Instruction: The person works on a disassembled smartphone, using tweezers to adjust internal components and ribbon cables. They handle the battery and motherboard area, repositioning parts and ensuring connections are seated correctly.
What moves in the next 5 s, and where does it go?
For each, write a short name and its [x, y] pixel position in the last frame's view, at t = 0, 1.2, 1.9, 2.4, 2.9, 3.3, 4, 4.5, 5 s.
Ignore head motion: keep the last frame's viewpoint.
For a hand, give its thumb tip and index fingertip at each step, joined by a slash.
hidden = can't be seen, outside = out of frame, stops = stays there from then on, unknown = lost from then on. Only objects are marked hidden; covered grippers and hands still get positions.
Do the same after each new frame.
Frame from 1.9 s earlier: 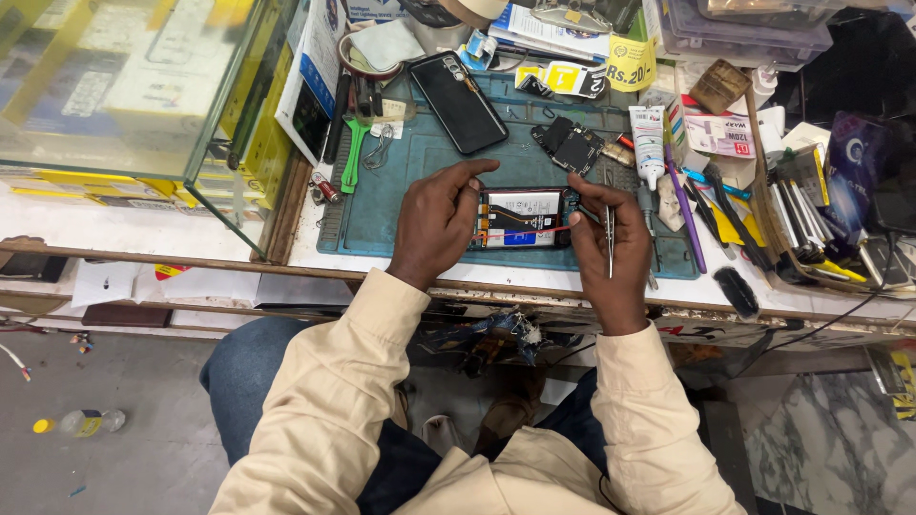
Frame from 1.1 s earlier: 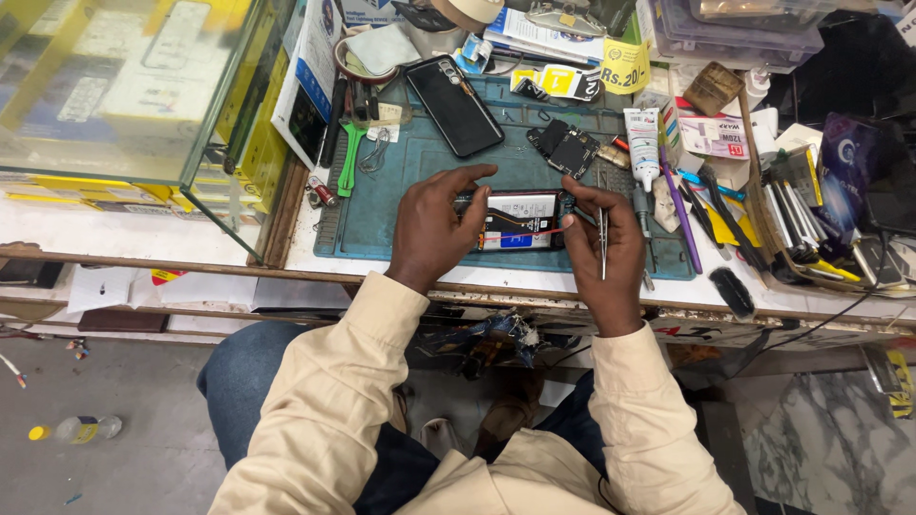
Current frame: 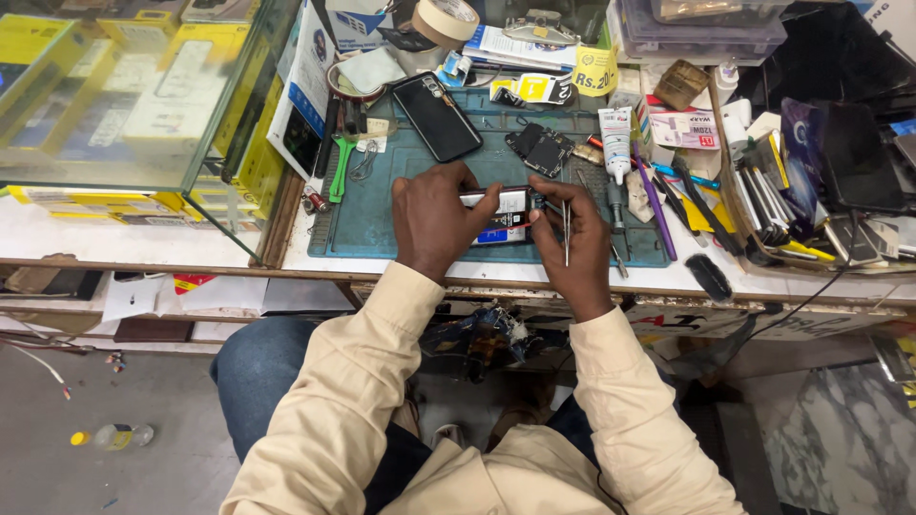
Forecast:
disassembled smartphone with exposed battery: [478, 216] [478, 214] [479, 217] [483, 225] [484, 232] [485, 233] stops
left hand: [498, 188]/[471, 194] [518, 187]/[494, 192] [525, 192]/[501, 194] [531, 203]/[506, 207] [521, 215]/[508, 217] [527, 219]/[510, 217] [526, 221]/[510, 222] stops
right hand: [533, 214]/[537, 187] [536, 213]/[544, 181] [541, 215]/[547, 182] [538, 211]/[545, 189] [534, 221]/[545, 199] [536, 222]/[544, 199] [539, 225]/[547, 204] [538, 227]/[543, 206] [537, 229]/[540, 217]

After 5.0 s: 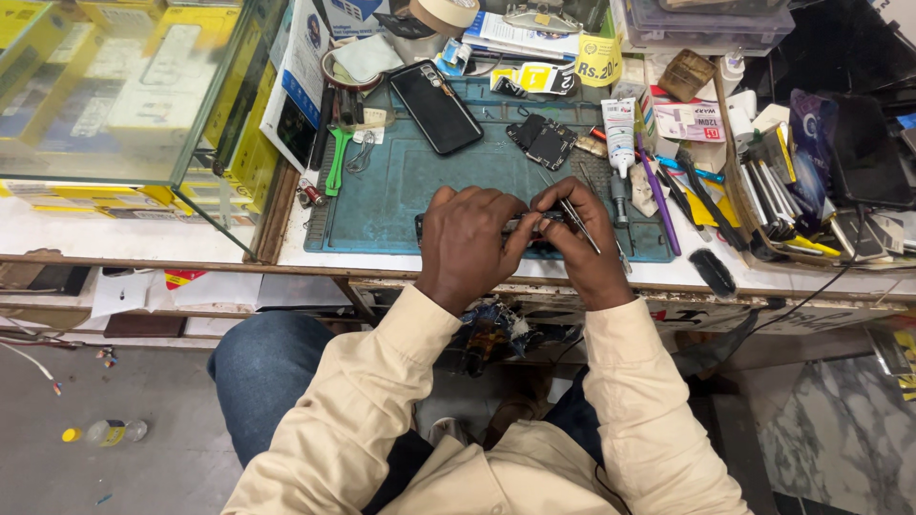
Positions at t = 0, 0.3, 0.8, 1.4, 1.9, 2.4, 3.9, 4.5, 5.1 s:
left hand: [534, 219]/[517, 219] [534, 218]/[517, 218] [533, 216]/[517, 216] [530, 221]/[515, 221] [517, 223]/[508, 219] [520, 223]/[509, 219] [475, 233]/[481, 211] [463, 224]/[468, 188] [455, 209]/[462, 183]
right hand: [543, 222]/[546, 210] [544, 222]/[547, 211] [541, 223]/[546, 210] [543, 224]/[549, 212] [537, 229]/[545, 213] [535, 227]/[544, 215] [534, 229]/[542, 214] [531, 218]/[542, 201] [528, 208]/[539, 189]

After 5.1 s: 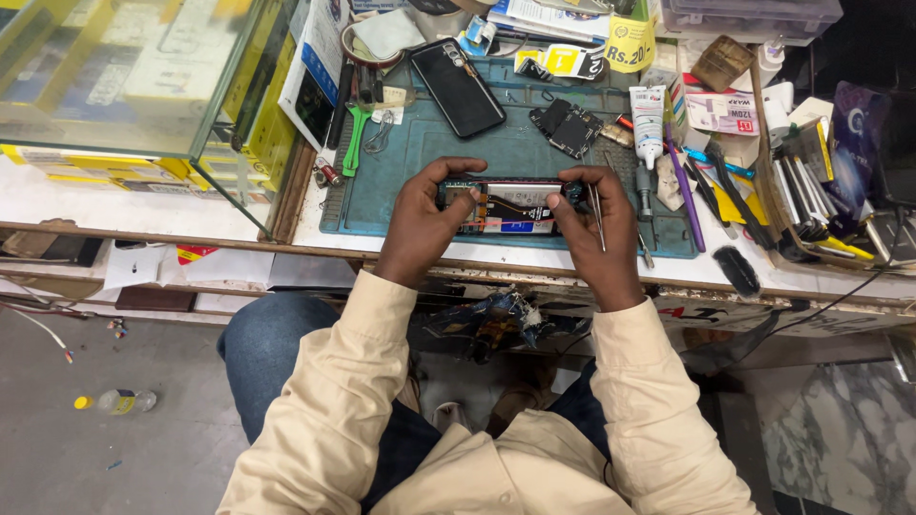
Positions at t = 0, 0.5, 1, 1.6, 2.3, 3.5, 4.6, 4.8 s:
left hand: [475, 194]/[483, 168] [480, 188]/[482, 168] [486, 199]/[482, 173] [414, 123]/[447, 106] [481, 176]/[464, 128] [477, 181]/[479, 163] [478, 176]/[479, 171] [478, 176]/[479, 173]

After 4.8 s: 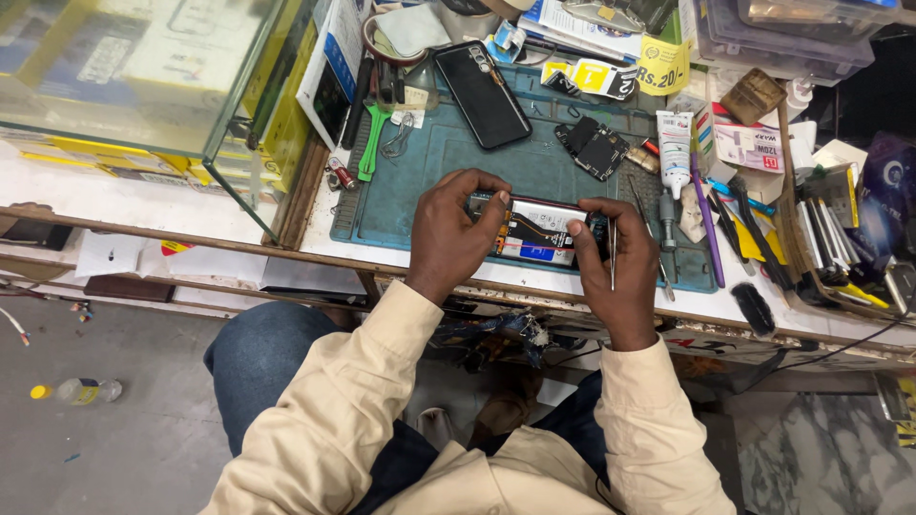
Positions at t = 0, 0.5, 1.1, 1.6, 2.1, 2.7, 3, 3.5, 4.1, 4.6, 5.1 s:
metal tweezers: [613, 253] [614, 255] [614, 253] [604, 239] [569, 232] [571, 236] [569, 236] [565, 256] [566, 263] stops
left hand: [502, 196]/[503, 193] [508, 194]/[504, 194] [511, 199]/[502, 193] [516, 204]/[504, 193] [515, 206]/[504, 195] [496, 184]/[506, 191] [505, 213]/[509, 200] [506, 224]/[505, 212] [505, 230]/[506, 220] stops
right hand: [574, 223]/[584, 207] [571, 222]/[584, 208] [573, 223]/[585, 208] [562, 211]/[572, 193] [531, 202]/[536, 199] [535, 206]/[535, 200] [536, 205]/[536, 201] [534, 221]/[535, 216] [534, 229]/[534, 223] stops

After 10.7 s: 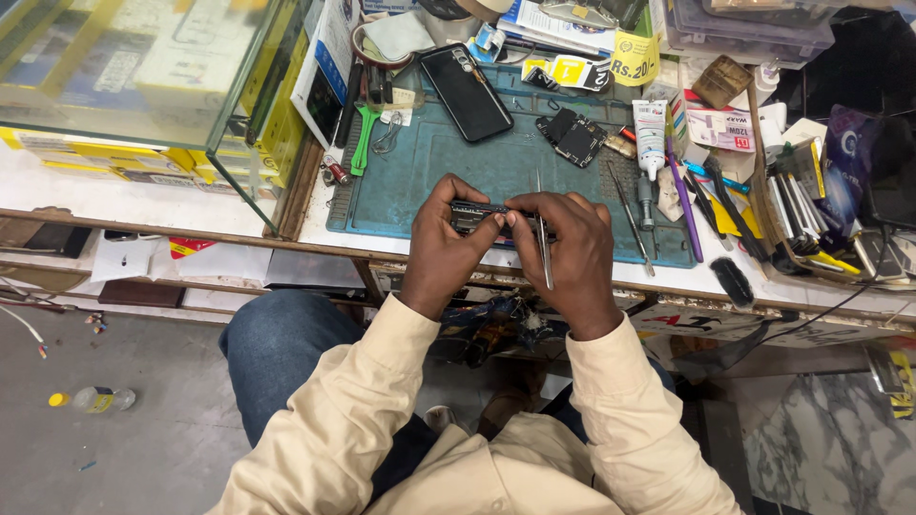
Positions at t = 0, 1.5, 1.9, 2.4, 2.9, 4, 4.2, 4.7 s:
metal tweezers: [544, 242] [549, 241] [550, 239] [544, 238] [546, 238] [573, 252] [575, 252] [593, 255]
left hand: [501, 216]/[484, 204] [506, 218]/[482, 208] [505, 218]/[483, 208] [506, 220]/[485, 208] [503, 217]/[483, 204] [503, 226]/[510, 213] stops
right hand: [511, 217]/[512, 208] [519, 220]/[517, 207] [520, 223]/[523, 209] [512, 222]/[522, 213] [511, 221]/[521, 214] [530, 228]/[544, 216] [537, 226]/[543, 215] [555, 223]/[560, 211]

